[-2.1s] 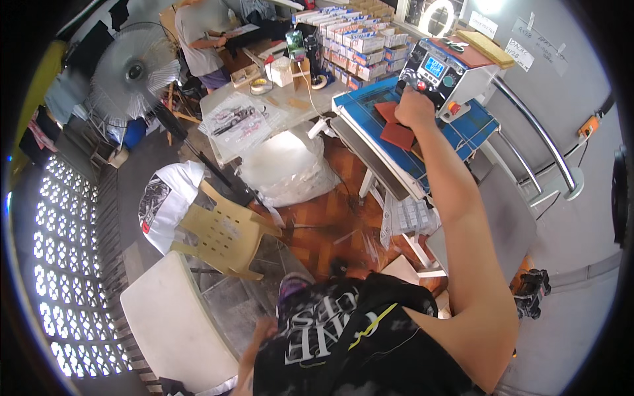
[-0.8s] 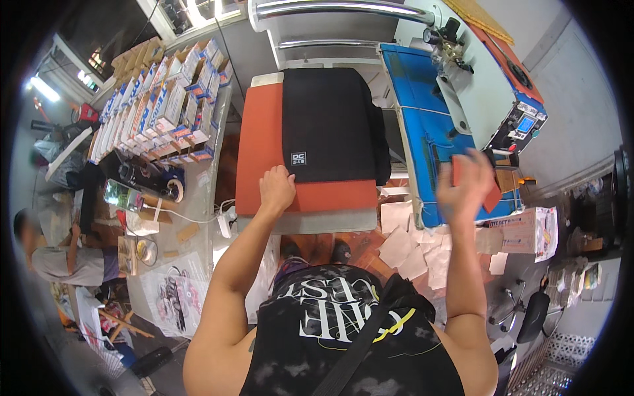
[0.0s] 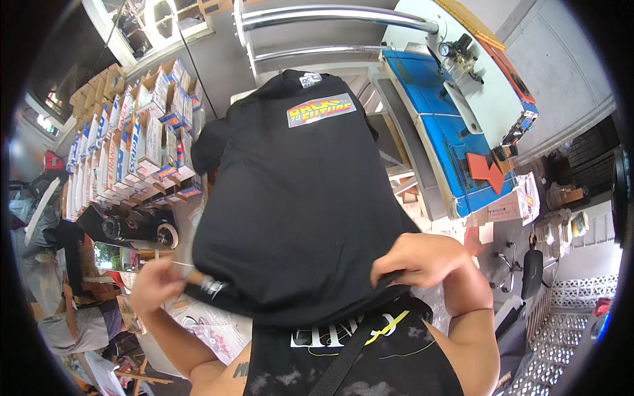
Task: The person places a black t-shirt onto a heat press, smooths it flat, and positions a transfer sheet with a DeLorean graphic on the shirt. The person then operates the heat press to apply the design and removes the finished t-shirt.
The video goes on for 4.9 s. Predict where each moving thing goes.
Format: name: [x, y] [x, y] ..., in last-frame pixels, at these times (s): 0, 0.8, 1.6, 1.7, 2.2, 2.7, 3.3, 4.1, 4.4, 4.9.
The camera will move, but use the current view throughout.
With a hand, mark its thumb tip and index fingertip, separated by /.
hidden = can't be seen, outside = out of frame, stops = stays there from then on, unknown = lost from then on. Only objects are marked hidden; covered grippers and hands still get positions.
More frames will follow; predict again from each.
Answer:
black t-shirt: [302, 198] [312, 223] [470, 320] [466, 330] [401, 341] [310, 297] [280, 221] [294, 164] stops
left hand: [182, 286]/[174, 285] [323, 181]/[313, 172] [396, 327]/[411, 316] [400, 337]/[416, 326] [254, 324]/[249, 321] [198, 300]/[195, 297] [100, 217]/[98, 216] [191, 112]/[190, 116] [228, 109]/[223, 99] [267, 128]/[259, 112]
right hand: [393, 286]/[380, 283] [400, 185]/[385, 185] [561, 321]/[561, 299] [558, 317]/[557, 296] [525, 255]/[531, 257] [449, 237]/[447, 232] [504, 141]/[497, 135] [358, 68]/[358, 69] [315, 84]/[324, 72] [316, 114]/[329, 97]

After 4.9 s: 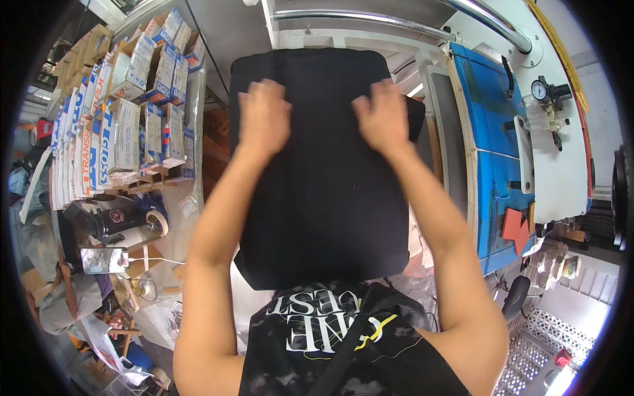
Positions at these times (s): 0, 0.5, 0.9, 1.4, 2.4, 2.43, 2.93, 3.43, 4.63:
black t-shirt: [322, 166] [324, 182] [327, 186] [305, 216] [329, 189] [328, 189] [326, 192] [332, 197] [333, 197]
left hand: [289, 113]/[280, 89] [280, 201]/[266, 179] [271, 216]/[263, 193] [279, 199]/[273, 177] [281, 196]/[276, 175] [281, 196]/[276, 174] [291, 204]/[284, 180] [317, 256]/[313, 254] [224, 237]/[237, 240]
right hand: [356, 105]/[376, 85] [353, 211]/[363, 183] [367, 206]/[380, 182] [339, 196]/[354, 158] [409, 179]/[420, 176] [405, 180]/[418, 173] [371, 226]/[385, 194] [404, 170]/[402, 176] [421, 238]/[409, 232]

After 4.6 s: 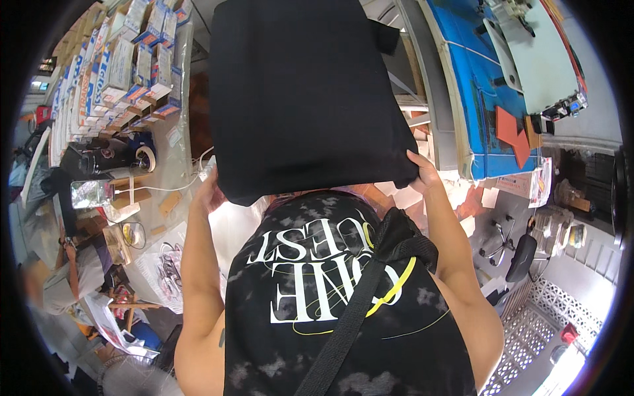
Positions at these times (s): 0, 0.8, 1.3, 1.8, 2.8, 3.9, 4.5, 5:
black t-shirt: [307, 99] [304, 91] [300, 89] [292, 86] [302, 100] [299, 85] [299, 79] [297, 74]
left hand: [208, 163]/[221, 167] [276, 90]/[280, 76] [200, 113]/[197, 106] [191, 174]/[196, 174] [192, 184]/[196, 179] [206, 114]/[234, 118] [199, 63]/[198, 81] [259, 16]/[258, 10]
right hand: [410, 150]/[398, 149] [406, 160]/[408, 165] [406, 152]/[401, 151] [421, 139]/[405, 132] [423, 146]/[415, 145] [387, 83]/[366, 93] [391, 36]/[395, 48] [311, 9]/[316, 6]

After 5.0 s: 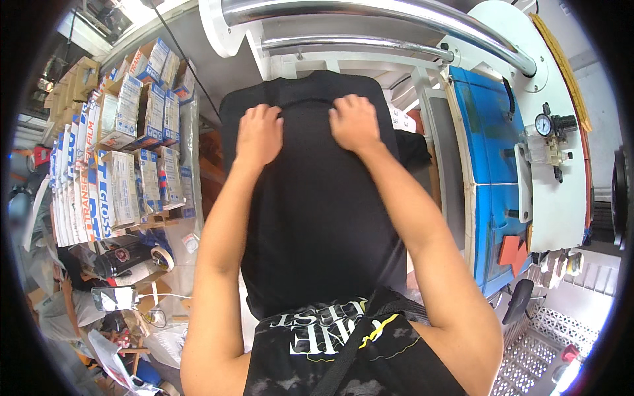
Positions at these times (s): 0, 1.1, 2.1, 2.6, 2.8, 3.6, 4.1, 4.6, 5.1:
black t-shirt: [317, 188] [312, 186] [319, 204] [319, 194] [321, 198] [318, 208] [319, 193] stops
left hand: [276, 121]/[275, 110] [222, 183]/[225, 188] [260, 300]/[251, 291] [240, 259]/[248, 252] [218, 259]/[231, 250] [217, 282]/[224, 277] [228, 264]/[228, 265] [269, 188]/[254, 165] [280, 114]/[281, 109]
right hand: [334, 113]/[339, 106] [408, 162]/[418, 166] [395, 277]/[406, 261] [404, 233]/[389, 238] [420, 243]/[408, 235] [424, 252]/[416, 248] [418, 240]/[423, 238] [380, 183]/[395, 162] [327, 114]/[333, 102]

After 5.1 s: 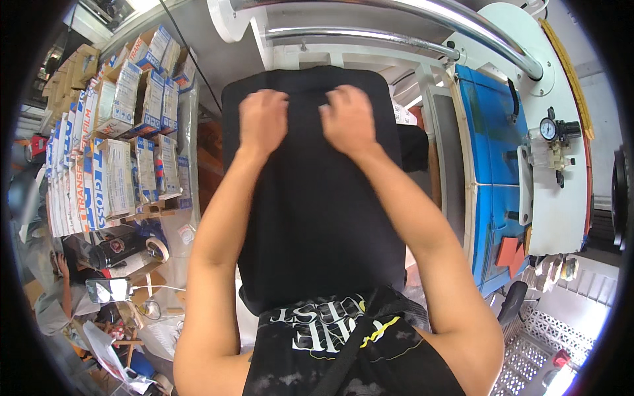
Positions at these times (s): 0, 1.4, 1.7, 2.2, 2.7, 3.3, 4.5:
black t-shirt: [317, 186] [314, 183] [312, 179] [309, 181] [316, 180] [304, 177] [315, 181]
left hand: [282, 105]/[283, 100] [209, 141]/[216, 149] [198, 154]/[227, 149] [191, 147]/[198, 144] [198, 142]/[211, 139] [180, 146]/[200, 146] [241, 218]/[254, 222]
right hand: [330, 107]/[336, 95] [406, 127]/[405, 145] [416, 139]/[388, 141] [421, 135]/[416, 134] [427, 137]/[412, 136] [419, 135]/[407, 133] [407, 196]/[393, 202]

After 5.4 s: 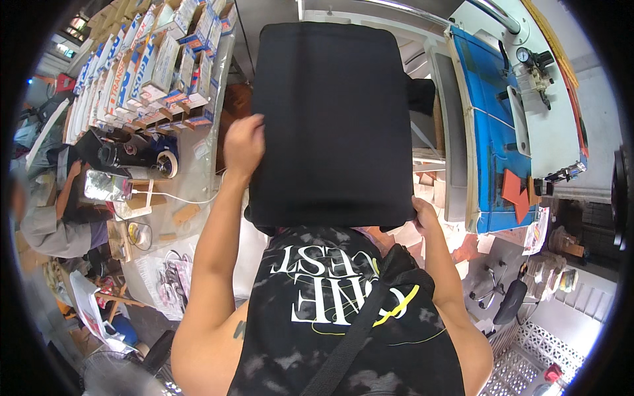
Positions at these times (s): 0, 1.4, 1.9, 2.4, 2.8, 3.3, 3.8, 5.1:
black t-shirt: [332, 127] [325, 126] [337, 137] [331, 126] [331, 125] [333, 113] [332, 109] [331, 125]
left hand: [260, 132]/[260, 123] [223, 200]/[229, 196] [220, 202]/[224, 199] [240, 201]/[246, 199] [234, 134]/[247, 129] [299, 82]/[298, 70] [301, 44]/[298, 42] [240, 167]/[242, 165]
right hand: [413, 195]/[404, 199] [430, 198]/[425, 197] [429, 199]/[425, 195] [410, 196]/[403, 194] [414, 140]/[407, 140] [366, 87]/[372, 73] [360, 47]/[367, 47] [382, 165]/[377, 146]

